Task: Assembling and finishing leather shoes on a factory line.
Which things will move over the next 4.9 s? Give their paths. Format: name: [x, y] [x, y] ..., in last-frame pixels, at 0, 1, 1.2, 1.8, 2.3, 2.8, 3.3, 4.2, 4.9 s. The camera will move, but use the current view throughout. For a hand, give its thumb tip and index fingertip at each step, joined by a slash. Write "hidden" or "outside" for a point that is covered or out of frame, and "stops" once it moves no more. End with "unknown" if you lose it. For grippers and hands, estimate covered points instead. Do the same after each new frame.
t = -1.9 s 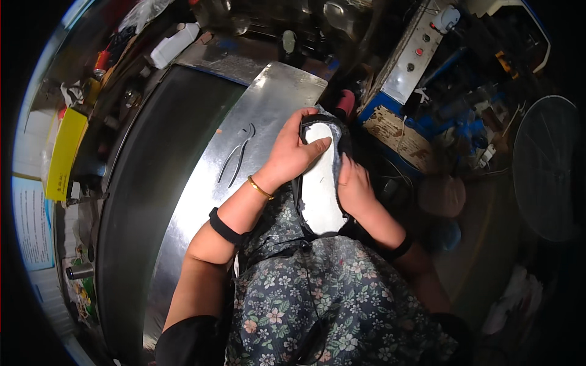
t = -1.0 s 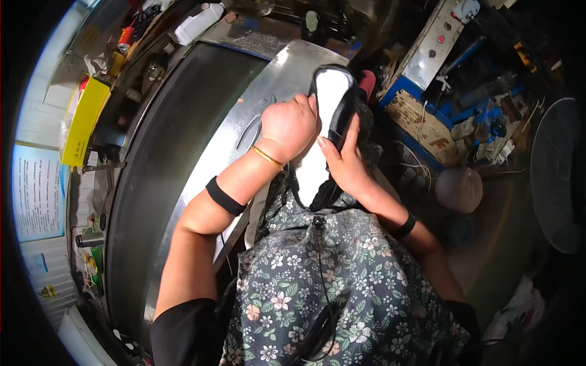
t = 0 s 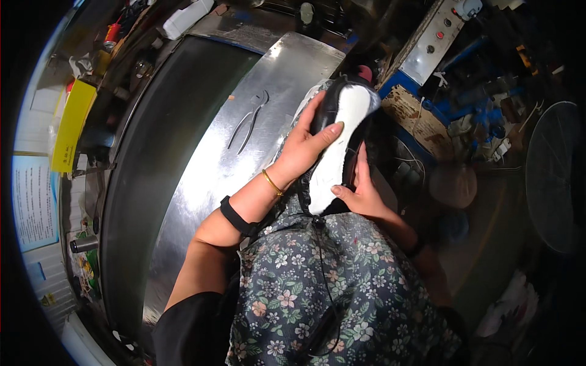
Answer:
black leather shoe with white insole: [340, 148] [338, 156] [333, 152] [376, 190] [292, 43] [263, 8] stops
left hand: [341, 127]/[327, 95] [357, 119]/[358, 87] [356, 130]/[356, 84] [341, 128]/[344, 109] [288, 137]/[287, 124] [288, 139]/[288, 125] [330, 180]/[341, 159] [253, 93]/[257, 98] [302, 145]/[301, 145]
right hand: [333, 189]/[359, 142] [371, 110]/[361, 90] [361, 115]/[362, 88] [436, 160]/[412, 152] [313, 30]/[307, 30] [290, 102]/[286, 98] [323, 192]/[314, 182] [329, 140]/[327, 120] [339, 93]/[335, 91]

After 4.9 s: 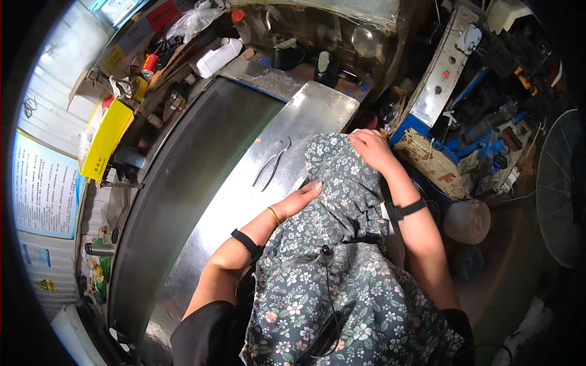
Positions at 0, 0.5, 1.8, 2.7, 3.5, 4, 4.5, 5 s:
left hand: [320, 186]/[320, 186] [316, 188]/[316, 185] [315, 188]/[317, 192] [294, 201]/[294, 198] [267, 150]/[261, 140] [262, 143]/[260, 141] [270, 153]/[261, 141] [264, 162]/[260, 150]
right hand: [354, 140]/[351, 137] [348, 128]/[348, 127] [338, 158]/[343, 150] [330, 124]/[334, 124] [324, 149]/[328, 150] stops

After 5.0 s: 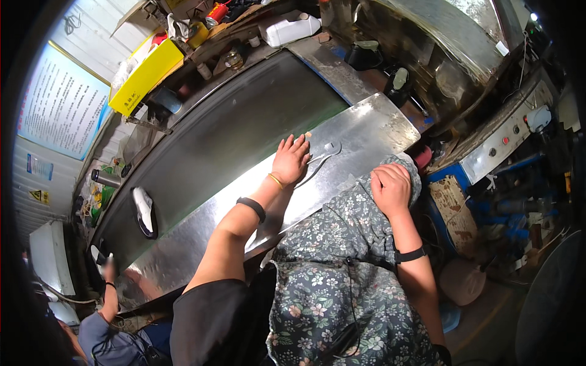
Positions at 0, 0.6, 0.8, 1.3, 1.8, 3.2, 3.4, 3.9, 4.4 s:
black leather shoe with white insole: [144, 212] [144, 212] [144, 212] [149, 204] [153, 201] [428, 273] [423, 267] [407, 235] [409, 239]
left hand: [307, 157]/[307, 143] [167, 217]/[154, 218] [159, 235]/[148, 239] [154, 225]/[144, 235] [169, 208]/[171, 217] [422, 283]/[440, 233] [437, 240]/[444, 220] [415, 159]/[432, 182] [427, 247]/[445, 181]
right hand: [374, 175]/[377, 176] [381, 175]/[380, 172] [383, 173]/[384, 171] [382, 173]/[384, 171] [380, 177]/[382, 175] [472, 288]/[466, 268] [460, 269]/[461, 249] [431, 253]/[445, 210] [437, 226]/[448, 199]

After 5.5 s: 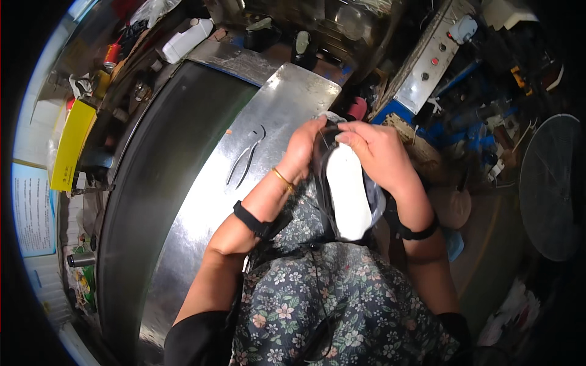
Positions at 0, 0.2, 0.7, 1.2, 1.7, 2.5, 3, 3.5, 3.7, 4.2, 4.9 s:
black leather shoe with white insole: [346, 185] [346, 188] [339, 189] [343, 187] [333, 189] [307, 198] [311, 188] [316, 199] [317, 198] [314, 192] [313, 191]
left hand: [322, 118]/[333, 127] [318, 123]/[331, 127] [335, 151]/[330, 128] [347, 143]/[338, 125] [344, 141]/[343, 122] [301, 159]/[283, 167] [278, 184]/[280, 167] [326, 144]/[329, 134] [321, 154]/[327, 133] [328, 184]/[324, 123] [292, 230]/[288, 208]
right hand: [340, 135]/[343, 127] [342, 146]/[341, 134] [390, 175]/[368, 177] [351, 160]/[360, 145] [344, 194]/[358, 165] [307, 201]/[340, 167] [317, 199]/[343, 165] [359, 144]/[340, 132] [336, 148]/[323, 137] [329, 154]/[329, 128] [306, 158]/[314, 124]

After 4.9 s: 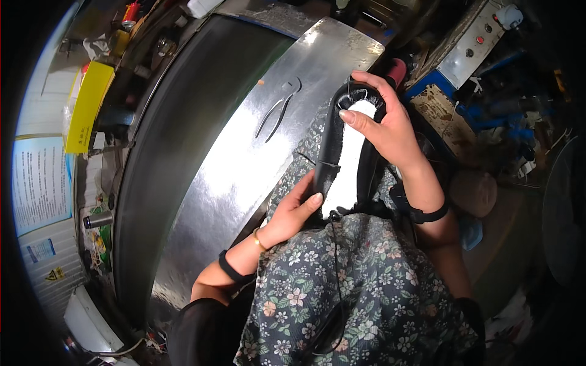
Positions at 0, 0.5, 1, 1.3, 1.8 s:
black leather shoe with white insole: [348, 154] [360, 154] [393, 198] [396, 156] [367, 10]
left hand: [320, 196]/[318, 171] [344, 189]/[320, 154] [352, 197]/[364, 183] [325, 112]/[322, 99] [325, 122]/[325, 107]
right hand: [345, 116]/[355, 80] [362, 116]/[371, 85] [459, 184]/[436, 176] [462, 168]/[443, 151] [354, 20]/[381, 12]

